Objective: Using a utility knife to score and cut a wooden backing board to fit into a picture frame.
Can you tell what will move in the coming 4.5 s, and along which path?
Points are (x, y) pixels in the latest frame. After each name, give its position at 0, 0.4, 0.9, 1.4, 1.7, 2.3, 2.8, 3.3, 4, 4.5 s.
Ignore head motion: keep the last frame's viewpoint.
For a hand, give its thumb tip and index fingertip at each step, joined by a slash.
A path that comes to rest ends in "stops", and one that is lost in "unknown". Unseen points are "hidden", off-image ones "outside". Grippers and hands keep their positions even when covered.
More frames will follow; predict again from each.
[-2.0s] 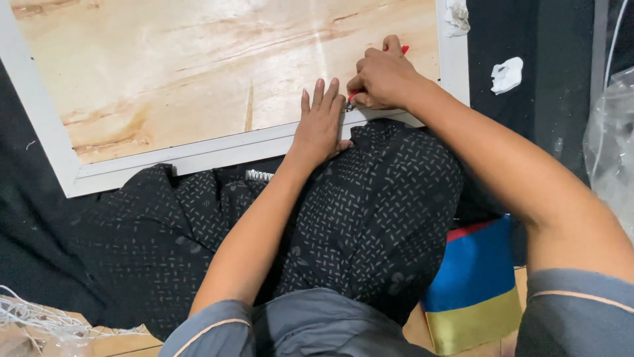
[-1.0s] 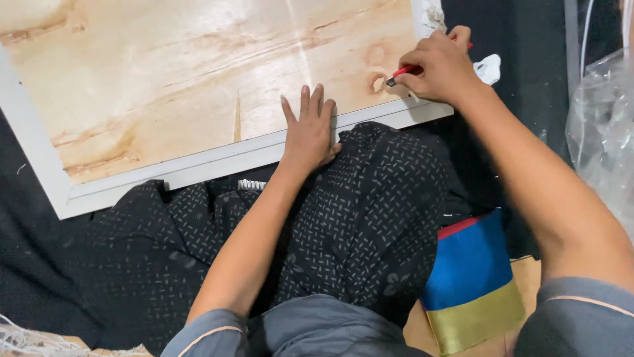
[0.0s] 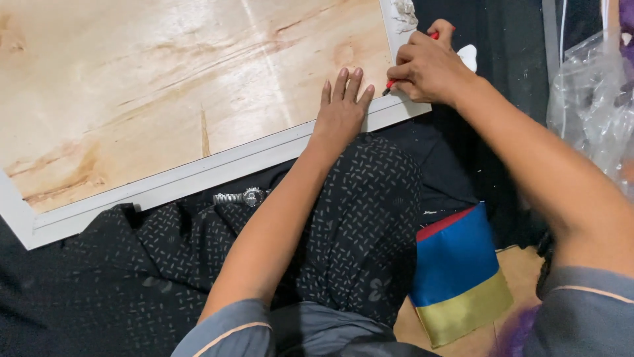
red utility knife: (411, 62) (423, 74) (387, 110) (368, 104) (374, 97) (415, 80) (400, 86) (399, 59) (343, 10) (350, 3)
left hand: (358, 112)/(371, 87) (360, 124)/(372, 86) (292, 87)/(278, 46) (295, 85)/(277, 47) (296, 85)/(278, 47) (293, 87)/(276, 45) (295, 88)/(278, 48) (292, 86)/(270, 42) stops
right hand: (390, 79)/(393, 77) (398, 88)/(400, 83) (394, 97)/(388, 103) (386, 81)/(383, 95) (393, 78)/(386, 88) (395, 74)/(418, 64) (395, 79)/(406, 66) (415, 23)/(398, 32) outside outside

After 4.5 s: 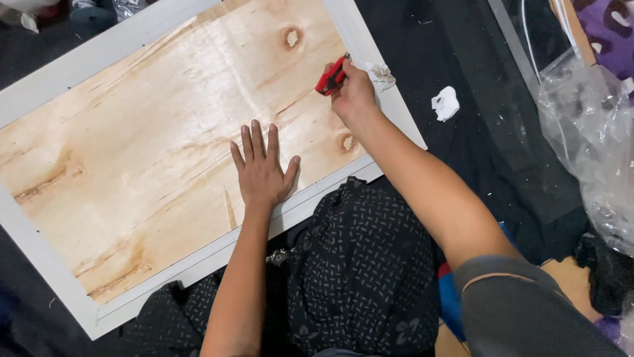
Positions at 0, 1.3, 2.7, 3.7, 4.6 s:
red utility knife: (333, 75) (348, 55) outside outside outside
left hand: (297, 157)/(273, 125) (296, 157)/(271, 124) (272, 78)/(242, 39) stops
right hand: (345, 62)/(341, 60) (344, 59)/(355, 48) outside outside outside

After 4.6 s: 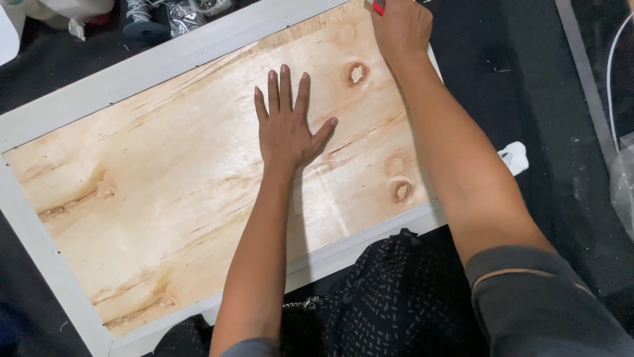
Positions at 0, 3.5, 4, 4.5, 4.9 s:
red utility knife: (378, 8) hidden hidden hidden (503, 104)
left hand: (335, 117)/(305, 72) (335, 119)/(312, 74) (334, 118)/(310, 72) (335, 116)/(313, 71) (223, 142)/(209, 123)

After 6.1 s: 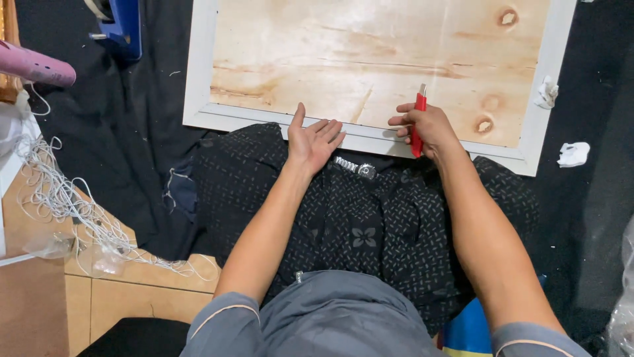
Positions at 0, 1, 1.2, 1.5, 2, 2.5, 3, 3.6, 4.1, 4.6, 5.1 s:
red utility knife: (418, 121) (417, 121) (416, 124) (408, 137) (396, 141) (414, 135) (426, 131) (444, 125) (561, 171) outside outside
plywood backing board: (376, 45) (376, 45) (375, 44) (373, 43) (369, 35) (376, 25) (379, 20) (378, 22) (485, 46) (545, 22) outside
left hand: (300, 103)/(325, 123) (303, 102)/(327, 122) (304, 101)/(327, 122) (306, 101)/(326, 120) (322, 97)/(329, 113) (321, 98)/(319, 106) (325, 94)/(326, 93) (323, 86)/(326, 81) (310, 145)/(343, 126) (540, 66)/(536, 50) outside
right hand: (405, 118)/(399, 110) (402, 120)/(398, 111) (400, 123)/(397, 115) (394, 130)/(388, 128) (391, 120)/(387, 123) (416, 106)/(416, 116) (423, 108)/(425, 111) (436, 102)/(439, 105) (560, 142)/(562, 139) outside outside

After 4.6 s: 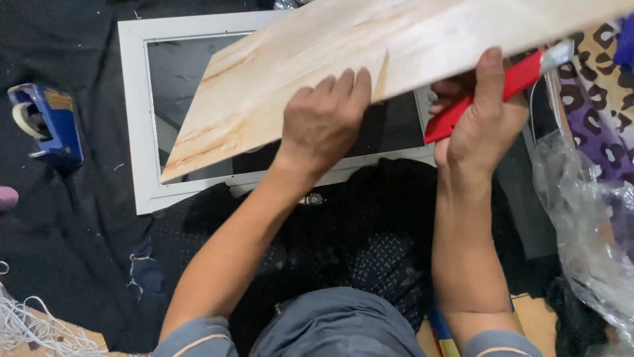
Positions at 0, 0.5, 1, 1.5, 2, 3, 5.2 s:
red utility knife: (495, 92) (490, 115) (446, 162) (548, 154) (551, 169) (474, 95) hidden
plywood backing board: (376, 55) (274, 4) (281, 30) (377, 52) (370, 72) (327, 90) (105, 172)
left hand: (362, 82)/(358, 73) outside (191, 97)/(204, 108) (227, 140)/(248, 125) (233, 125)/(227, 163) (260, 179)/(264, 158) (136, 328)/(120, 310)
right hand: (491, 54)/(471, 58) (473, 93)/(465, 80) (438, 132)/(442, 135) (528, 153)/(509, 121) (537, 168)/(530, 129) (476, 102)/(476, 60) unknown

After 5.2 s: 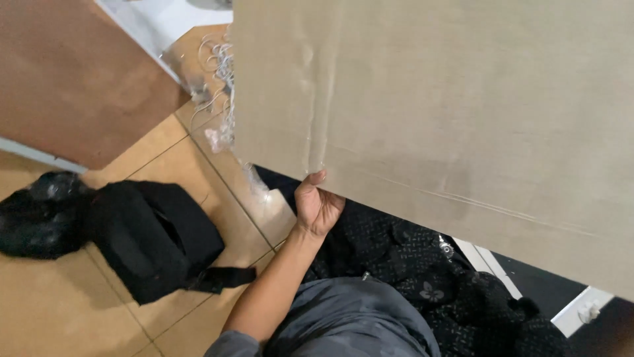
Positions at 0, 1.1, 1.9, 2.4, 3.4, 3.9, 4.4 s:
plywood backing board: (456, 89) (427, 50) (418, 61) (416, 62) (420, 59) stops
left hand: (325, 172)/(330, 151) (340, 187)/(344, 183) (333, 201)/(319, 168) (311, 185)/(281, 179) (322, 146)/(300, 119) (308, 125)/(290, 106) (297, 117)/(272, 114)

